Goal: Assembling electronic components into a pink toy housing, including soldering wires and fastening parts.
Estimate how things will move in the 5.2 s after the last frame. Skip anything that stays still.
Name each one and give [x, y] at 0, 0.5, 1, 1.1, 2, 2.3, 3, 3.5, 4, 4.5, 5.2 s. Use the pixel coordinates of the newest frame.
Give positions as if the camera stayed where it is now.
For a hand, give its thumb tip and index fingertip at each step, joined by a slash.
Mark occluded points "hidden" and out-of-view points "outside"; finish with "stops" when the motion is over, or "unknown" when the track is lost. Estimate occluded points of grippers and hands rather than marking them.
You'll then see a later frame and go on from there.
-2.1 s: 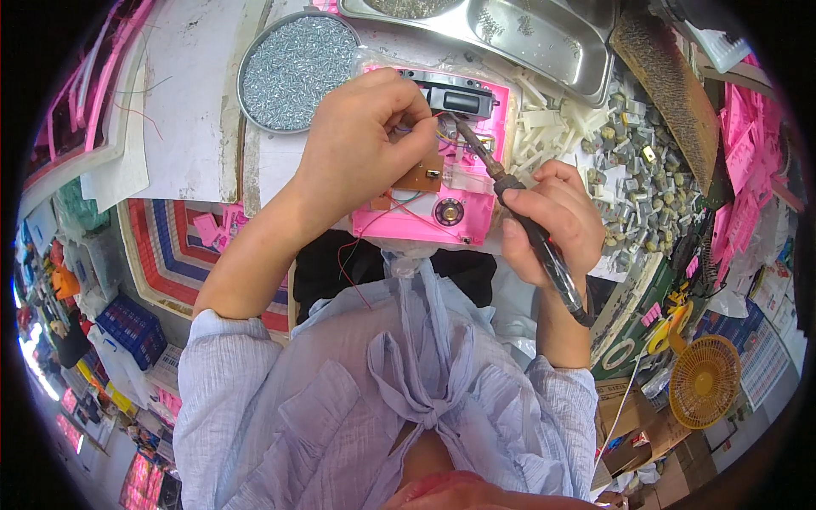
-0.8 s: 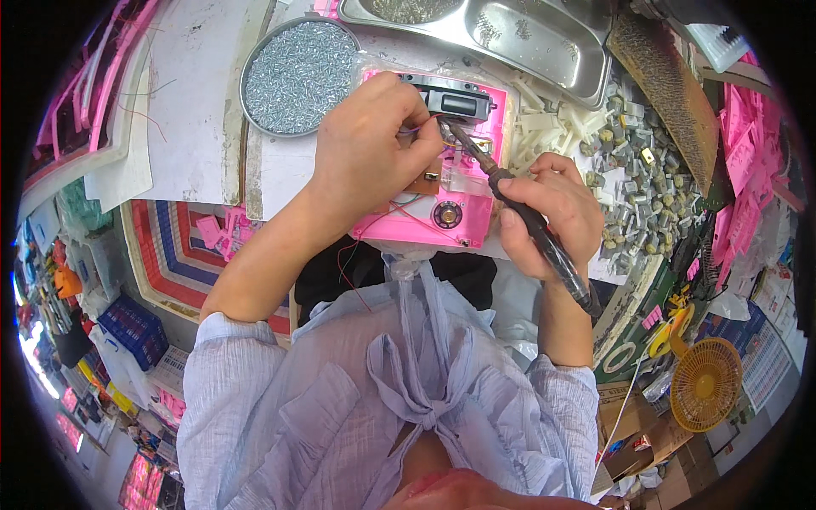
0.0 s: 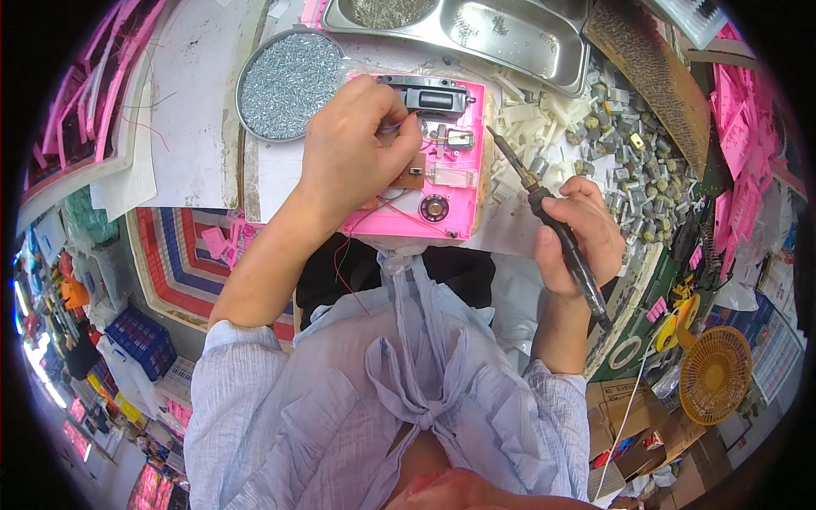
black soldering iron: [551, 219] [571, 224] [567, 225] [560, 223] [535, 238] [527, 232] [540, 237] [538, 233] [529, 234] [525, 233] [693, 337]
left hand: [408, 120]/[396, 118] [451, 183]/[460, 159] [442, 169]/[450, 157] [435, 172]/[444, 161] [419, 188]/[423, 178] [419, 190]/[420, 179] [416, 190]/[422, 178] [416, 194]/[419, 185] [422, 195]/[425, 184] [423, 201]/[429, 189] [409, 192]/[415, 179]
right hand: [541, 225]/[552, 199] [558, 226]/[571, 202] [552, 225]/[567, 201] [545, 223]/[561, 199] [519, 248]/[517, 224] [515, 241]/[507, 218] [528, 245]/[523, 223] [529, 243]/[523, 220] [518, 243]/[512, 223] [512, 241]/[506, 220] [695, 345]/[699, 332]

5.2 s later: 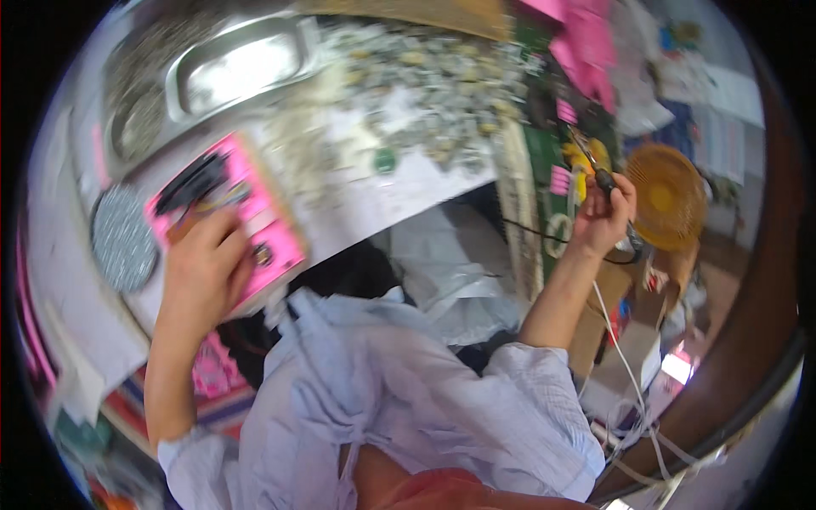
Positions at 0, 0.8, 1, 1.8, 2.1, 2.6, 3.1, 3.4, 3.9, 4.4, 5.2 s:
black soldering iron: [606, 185] [570, 101] stops
pink plastic housing cover: hidden hidden hidden hidden hidden hidden hidden hidden outside outside [365, 97]
left hand: [243, 255]/[238, 243] [229, 266]/[228, 237] [241, 267]/[247, 240] [241, 225]/[237, 194] [243, 221]/[240, 191] [204, 216]/[186, 205] [208, 223]/[198, 214] [227, 206]/[227, 190] [228, 205]/[237, 182] [192, 222]/[176, 209] [241, 213]/[241, 179]
right hand: [613, 190]/[610, 176] [560, 137]/[549, 118] [408, 147]/[408, 130] [261, 181]/[276, 171] [261, 178]/[274, 165] [265, 174]/[280, 166] [259, 179]/[275, 167] [256, 181]/[268, 174] outside [577, 2]/outside [452, 161]/[432, 78]

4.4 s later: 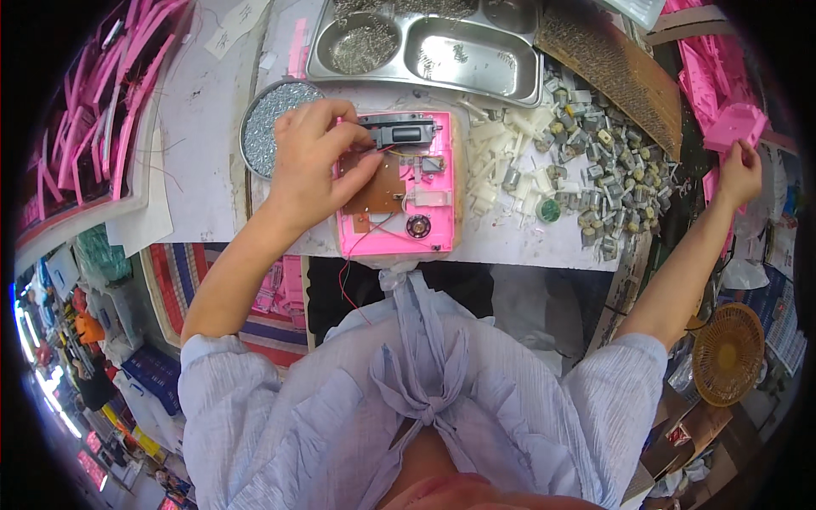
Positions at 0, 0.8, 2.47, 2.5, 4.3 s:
pink plastic housing cover: [736, 127] [571, 154] [394, 180] stops
left hand: [369, 161]/[362, 141] [418, 181]/[436, 155] [357, 216]/[335, 169] [357, 215]/[335, 169] [299, 132]/[301, 133]
right hand: [734, 141]/[739, 139] [611, 240]/[622, 166] [445, 224]/[457, 169] [445, 224]/[456, 169] [391, 68]/[393, 69]

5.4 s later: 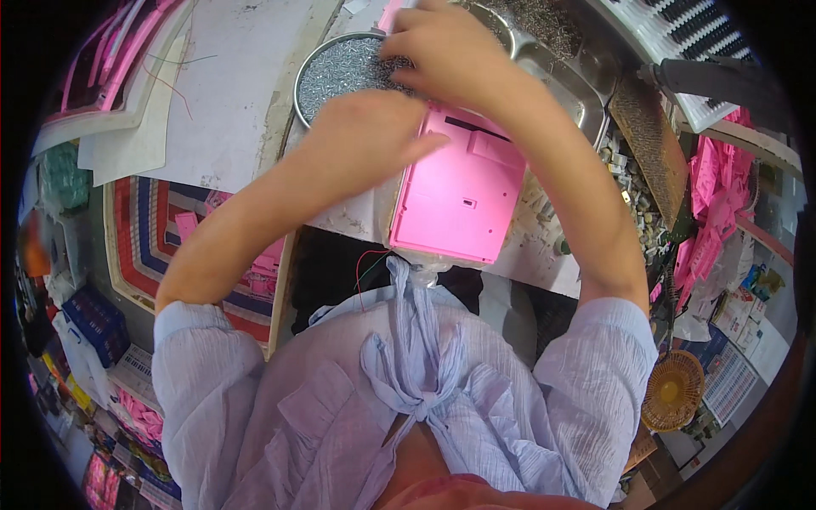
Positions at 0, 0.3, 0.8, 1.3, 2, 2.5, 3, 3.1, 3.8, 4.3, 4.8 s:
gray electric screwdriver: [717, 80] [717, 80] [717, 80] [717, 80] [717, 80] [717, 80] [717, 80] [717, 80] [717, 80] [711, 146] [669, 296]
left hand: [427, 133]/[406, 122] [351, 100]/[344, 95] [407, 161]/[394, 161] [430, 194]/[429, 189] [465, 235]/[482, 223] [456, 217]/[469, 204] [418, 138]/[418, 130] [418, 137]/[419, 130] [450, 294]/[450, 282] [472, 219]/[473, 207] [472, 230]/[471, 215]
right hand: [402, 58]/[401, 50] [382, 45]/[390, 40] [512, 188]/[519, 186] [494, 193]/[502, 189] [531, 220]/[541, 212] [526, 220]/[537, 211] [519, 220]/[532, 209] [520, 221]/[533, 211] [460, 287]/[466, 268] [713, 165]/[697, 67] [619, 311]/[636, 243]

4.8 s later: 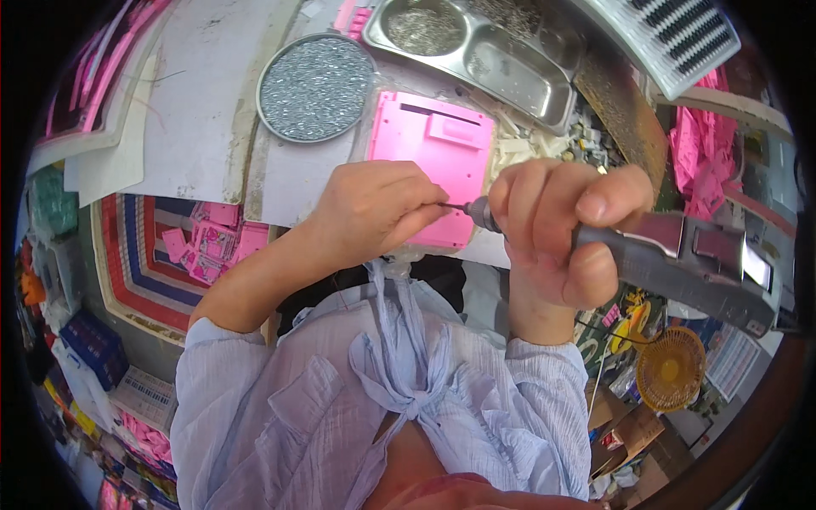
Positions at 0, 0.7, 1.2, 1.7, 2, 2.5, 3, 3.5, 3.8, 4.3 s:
gray electric screwdriver: [644, 252] [704, 219] [627, 280] [603, 320] [578, 341] [578, 309] [601, 254] [623, 145] [643, 138] [581, 128]
left hand: [439, 216]/[437, 200] [320, 78]/[312, 75] [340, 124]/[325, 114] [425, 189]/[423, 179] [420, 194]/[426, 178] [418, 199]/[421, 186] [419, 200]/[422, 188] [417, 203]/[425, 188] [424, 202]/[427, 188] [385, 194]/[382, 176]
right hand: [587, 275]/[596, 197] [675, 203]/[679, 152] [565, 272]/[585, 222] [525, 307]/[542, 280] [490, 312]/[512, 287] [485, 286]/[501, 263] [496, 225]/[515, 210] [522, 124]/[538, 118] [575, 139]/[569, 97] [555, 212]/[500, 126]

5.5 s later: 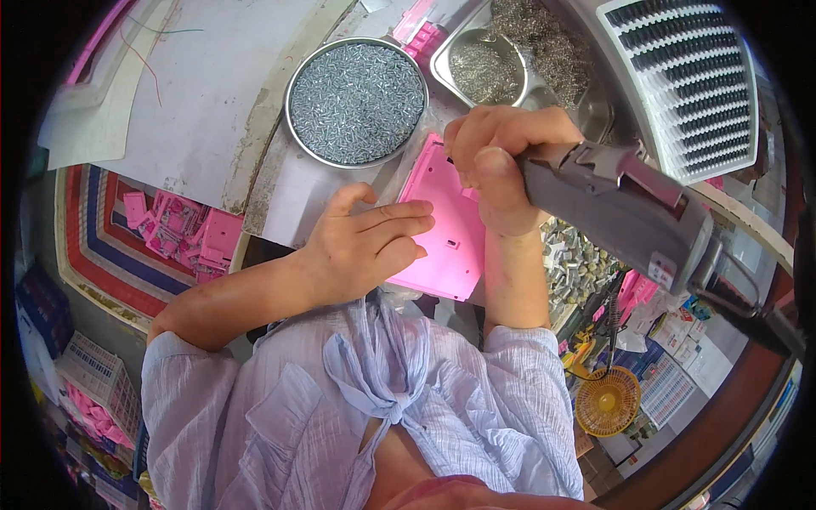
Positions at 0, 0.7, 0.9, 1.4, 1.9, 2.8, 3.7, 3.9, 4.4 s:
gray electric screwdriver: [602, 198] [636, 310] [613, 342] [573, 358] [511, 347] [515, 399] [619, 315] [611, 293] [609, 367]
left hand: [413, 253]/[395, 253] [412, 233]/[411, 220] [407, 235]/[406, 225] [376, 171]/[374, 148] [360, 109]/[350, 99] [379, 268]/[414, 252] [429, 253]/[463, 248] [432, 253]/[460, 247] [463, 187]/[486, 161]
right hand: [469, 144]/[497, 139] [576, 315]/[568, 252] [573, 363]/[557, 309] [479, 355]/[496, 305] [378, 298]/[407, 290] [416, 380]/[431, 347] [575, 282]/[583, 259] [564, 256]/[567, 246] [578, 345]/[581, 313]

